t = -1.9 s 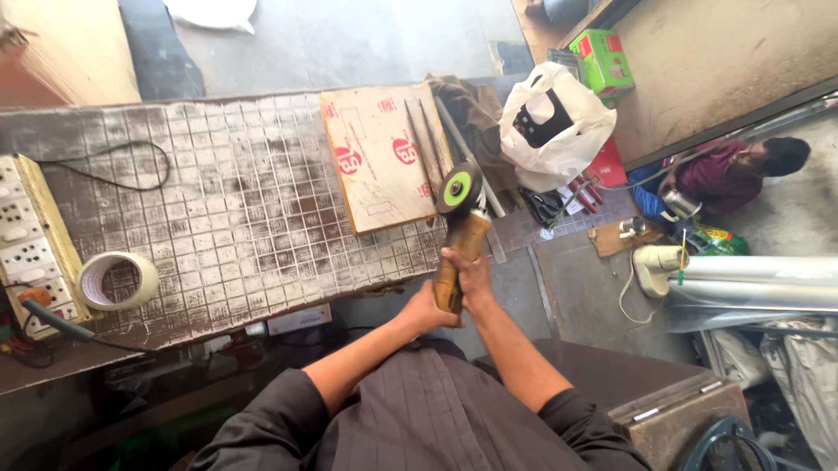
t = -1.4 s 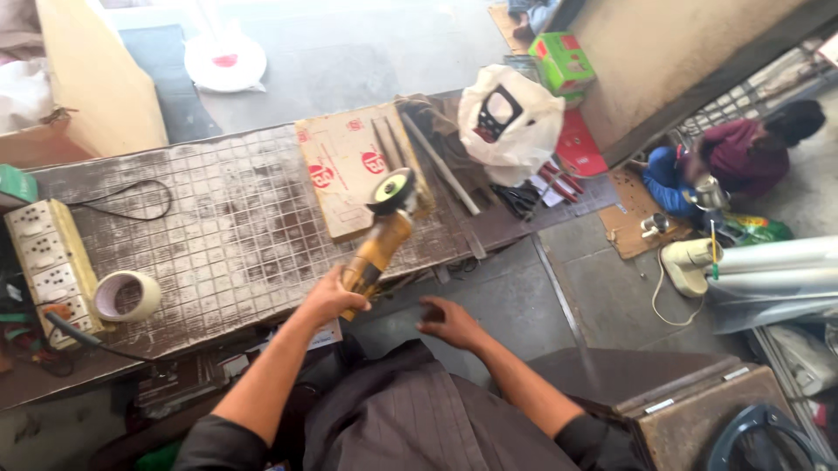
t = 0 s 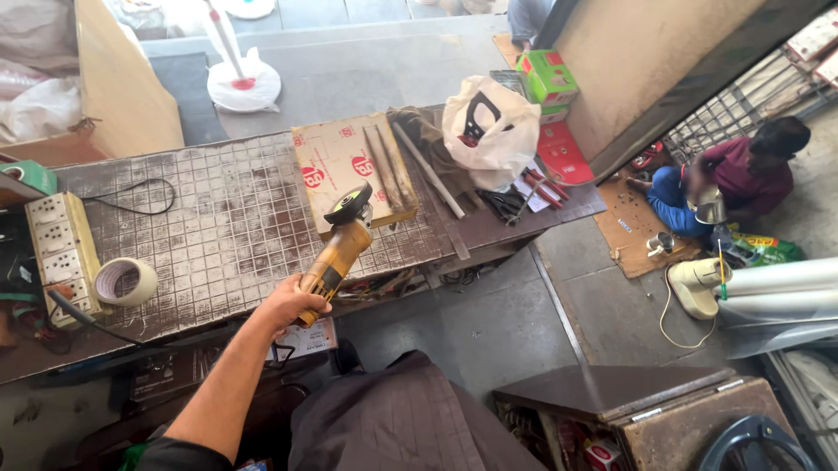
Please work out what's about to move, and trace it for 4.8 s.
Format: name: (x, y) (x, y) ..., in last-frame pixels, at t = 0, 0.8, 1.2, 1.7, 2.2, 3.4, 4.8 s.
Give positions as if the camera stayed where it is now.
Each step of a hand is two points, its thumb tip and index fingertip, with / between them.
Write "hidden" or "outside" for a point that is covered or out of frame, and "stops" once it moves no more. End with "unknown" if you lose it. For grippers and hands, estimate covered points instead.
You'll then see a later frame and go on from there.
yellow angle grinder: (339, 253) (411, 201) (448, 183) (487, 194) (479, 229) (419, 194) (415, 215)
mica sheet stack with red logos: (352, 173) (352, 173) (352, 173) (351, 174) (299, 199) (294, 182) (302, 184)
left hand: (327, 306)/(318, 287) (391, 268)/(374, 237) (435, 253)/(409, 212) (427, 227)/(422, 188) (343, 284)/(337, 258) (424, 271)/(409, 246) (313, 250)/(253, 203)
right hand: (494, 431)/(504, 427) (401, 212)/(391, 215) (440, 198)/(413, 206) (471, 213)/(471, 211) (464, 244)/(466, 239) (403, 211)/(405, 202) (403, 236)/(414, 227)

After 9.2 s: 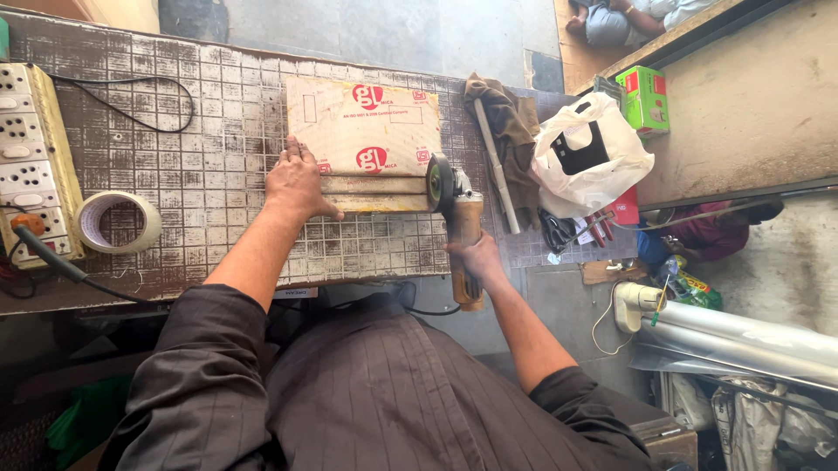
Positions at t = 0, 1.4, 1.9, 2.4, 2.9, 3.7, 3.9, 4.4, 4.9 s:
yellow angle grinder: (465, 226) (524, 255) (505, 258) (480, 241) (484, 233) (488, 228) stops
mica sheet stack with red logos: (364, 145) (399, 164) (360, 211) (387, 225) (394, 222) stops
left hand: (343, 225)/(298, 139) (367, 169)/(321, 100) (382, 272)/(353, 269) (363, 241)/(299, 207) (373, 237)/(311, 205) (376, 235)/(315, 205) (377, 234)/(316, 206) (379, 233)/(320, 203) (380, 231)/(320, 200)
right hand: (445, 245)/(457, 234) (502, 266)/(514, 255) (483, 271)/(492, 263) (457, 256)/(469, 246) (462, 248)/(475, 237) (466, 245)/(480, 236) stops

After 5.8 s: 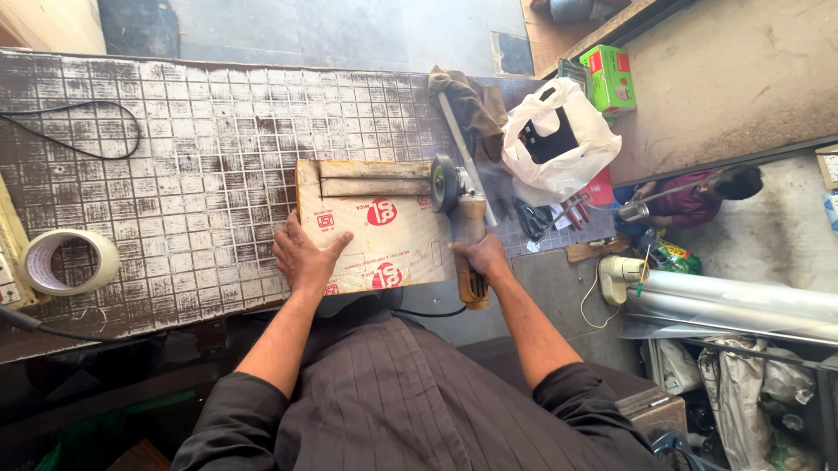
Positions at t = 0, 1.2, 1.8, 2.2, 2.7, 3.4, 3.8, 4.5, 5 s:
yellow angle grinder: (469, 225) (485, 226) (468, 246) (465, 239) stops
mica sheet stack with red logos: (376, 225) (377, 222) (349, 174) stops
left hand: (354, 236)/(292, 211) (380, 261)/(345, 210) (368, 244)/(359, 183) stops
right hand: (449, 244)/(464, 237) (460, 238)/(472, 228) (449, 268)/(465, 247) (446, 261)/(463, 240) stops

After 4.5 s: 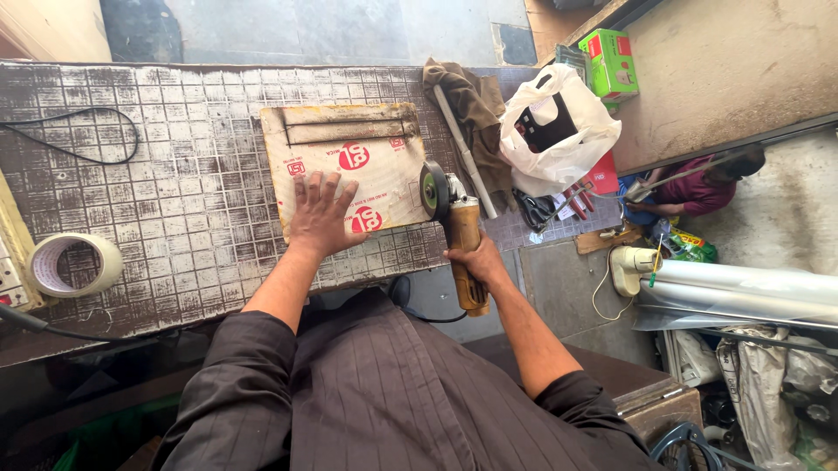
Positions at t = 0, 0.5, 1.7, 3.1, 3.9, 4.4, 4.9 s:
right hand: (443, 253)/(456, 235) (444, 251)/(458, 231) (438, 237)/(457, 220) (445, 252)/(461, 237) (444, 250)/(459, 233) (441, 243)/(456, 227) (441, 243)/(458, 223)

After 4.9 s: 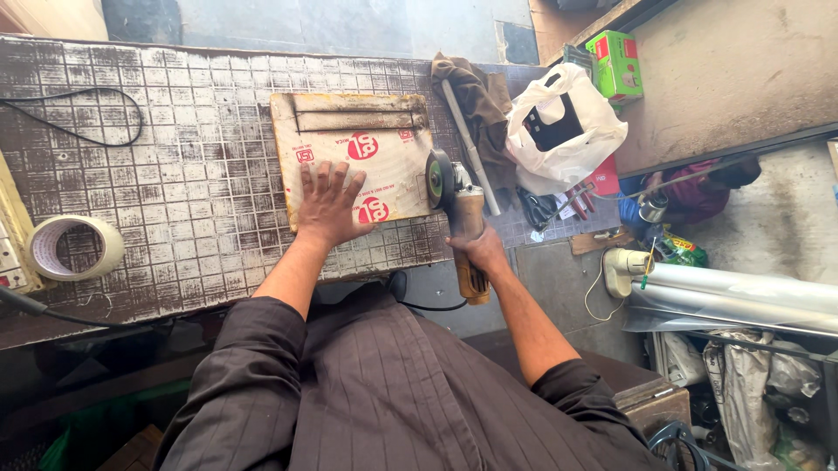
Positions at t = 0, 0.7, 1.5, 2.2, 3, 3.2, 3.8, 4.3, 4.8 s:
yellow angle grinder: (466, 221) (468, 224) (468, 223) (468, 227) (476, 221) (487, 221) (466, 206) (476, 223) (492, 250)
left hand: (377, 228)/(365, 166) (379, 227)/(366, 166) (379, 228)/(366, 167) (377, 229)/(363, 167) (378, 230)/(364, 167) (389, 218)/(356, 159) (450, 299)/(443, 258) (433, 292)/(426, 252) (314, 180)/(284, 80)
right hand: (444, 238)/(461, 219) (447, 243)/(466, 224) (445, 241)/(463, 222) (443, 243)/(461, 229) (453, 237)/(466, 227) (466, 237)/(478, 225) (452, 226)/(458, 211) (456, 238)/(464, 227) (474, 259)/(481, 253)

